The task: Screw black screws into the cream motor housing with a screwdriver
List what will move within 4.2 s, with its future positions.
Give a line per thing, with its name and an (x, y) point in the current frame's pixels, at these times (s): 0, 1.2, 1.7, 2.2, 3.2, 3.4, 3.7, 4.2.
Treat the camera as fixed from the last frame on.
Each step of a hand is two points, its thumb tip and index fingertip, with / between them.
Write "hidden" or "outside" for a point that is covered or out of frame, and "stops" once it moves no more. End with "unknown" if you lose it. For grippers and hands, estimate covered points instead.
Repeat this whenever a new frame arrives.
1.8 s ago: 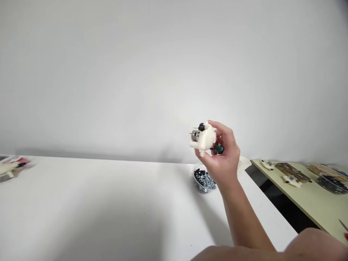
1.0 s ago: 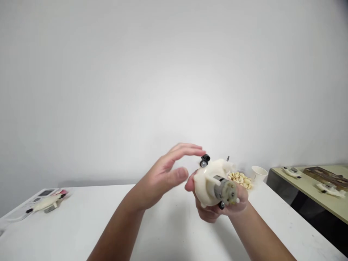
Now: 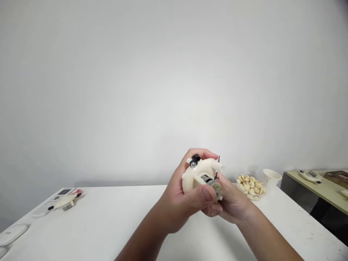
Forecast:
cream motor housing: (200, 178) (191, 180) (192, 182) (191, 178) (189, 176) (191, 177) stops
dark green-handled screwdriver: (217, 170) (241, 189) (241, 187) (240, 185) (239, 187) (241, 188) stops
left hand: (212, 191)/(216, 161) (209, 186)/(201, 172) (217, 189)/(202, 174) (221, 186)/(203, 171) (215, 181)/(202, 170) (217, 185)/(206, 171) (217, 185)/(204, 171) (212, 184)/(206, 170)
right hand: (213, 180)/(201, 191) (230, 188)/(225, 198) (224, 188)/(219, 191) (224, 186)/(217, 177) (229, 185)/(216, 176) (227, 185)/(216, 175) (226, 184)/(219, 175) (225, 183)/(222, 180)

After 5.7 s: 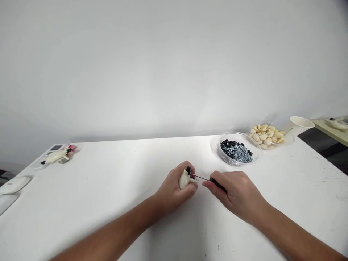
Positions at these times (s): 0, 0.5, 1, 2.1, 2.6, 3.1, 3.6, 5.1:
dark green-handled screwdriver: (214, 182) (214, 185) (209, 186) (212, 182) (213, 182) (210, 179) (212, 180) (214, 190)
small black clip with screw: (189, 170) (188, 177) (185, 176) (182, 182) (184, 180) (183, 178) (186, 180) (198, 180)
right hand: (206, 183)/(222, 194) (210, 170)/(214, 197) (206, 179)/(215, 196) (205, 181)/(209, 194) (206, 185)/(212, 186) (208, 181)/(209, 188) (207, 183)/(212, 183) (206, 192)/(198, 187)

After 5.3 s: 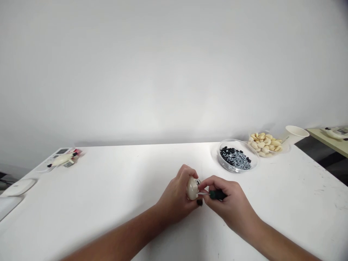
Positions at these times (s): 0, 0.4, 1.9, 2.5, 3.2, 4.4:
cream motor housing: (193, 188) (188, 180) (186, 175) (183, 171) (179, 166) (179, 166)
dark green-handled screwdriver: (214, 194) (222, 173) (175, 226) stops
small black clip with screw: (200, 202) (200, 202) (203, 177) (201, 182) (202, 184) (202, 187)
left hand: (198, 196)/(196, 182) (197, 186)/(192, 174) (192, 180)/(192, 163) (193, 183)/(199, 183) (197, 187)/(203, 185) (199, 190)/(201, 187)
right hand: (206, 198)/(200, 195) (211, 173)/(212, 174) (206, 179)/(202, 176) (204, 182)/(200, 183) (206, 186)/(203, 185) (207, 188)/(205, 185)

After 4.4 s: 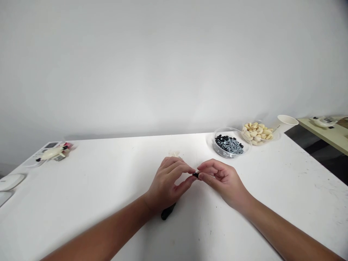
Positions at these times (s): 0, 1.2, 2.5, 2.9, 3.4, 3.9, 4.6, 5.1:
right hand: (200, 175)/(199, 172) (201, 179)/(197, 177) (199, 171)/(192, 173) (197, 172)/(192, 181) (197, 174)/(193, 177) stops

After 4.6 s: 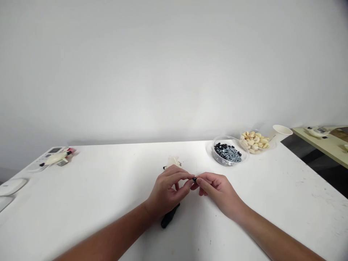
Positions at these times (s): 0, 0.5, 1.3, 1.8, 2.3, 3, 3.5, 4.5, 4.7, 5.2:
small black clip with screw: (195, 179) (195, 179) (195, 178) (195, 178) (194, 186) stops
left hand: (189, 182)/(196, 178) (190, 181)/(197, 176) (190, 180)/(197, 176) (189, 179)/(198, 176) (187, 188)/(187, 193) (187, 187)/(186, 192) (188, 187)/(186, 193) (189, 186)/(186, 194) stops
right hand: (197, 179)/(191, 183) (197, 178)/(191, 183) (198, 178)/(193, 184) (197, 180)/(193, 184) (196, 187)/(195, 193) (196, 187)/(197, 195) (198, 186)/(197, 192) (197, 187)/(194, 190) stops

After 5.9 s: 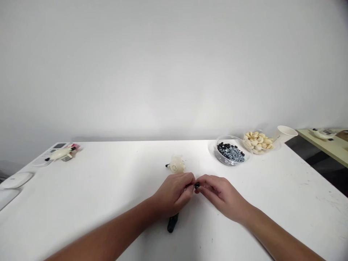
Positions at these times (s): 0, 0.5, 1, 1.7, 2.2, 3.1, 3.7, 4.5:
cream motor housing: (177, 165) (177, 165) (177, 165) (177, 165) (177, 165) (177, 165) (178, 163) (180, 175)
small black clip with screw: (197, 186) (197, 185) (198, 186) (199, 186) (199, 186) (214, 172) (217, 173) (207, 174)
left hand: (190, 187)/(190, 193) (191, 187)/(190, 193) (192, 187)/(192, 194) (193, 189)/(194, 193) (192, 190)/(193, 192) (192, 182)/(191, 188) (192, 175)/(178, 150) (178, 159)/(198, 173)
right hand: (200, 187)/(195, 190) (200, 187)/(197, 192) (201, 189)/(200, 195) (202, 189)/(199, 195) (202, 187)/(198, 192) (219, 176)/(212, 171) (219, 176)/(216, 174) (208, 178)/(205, 173)

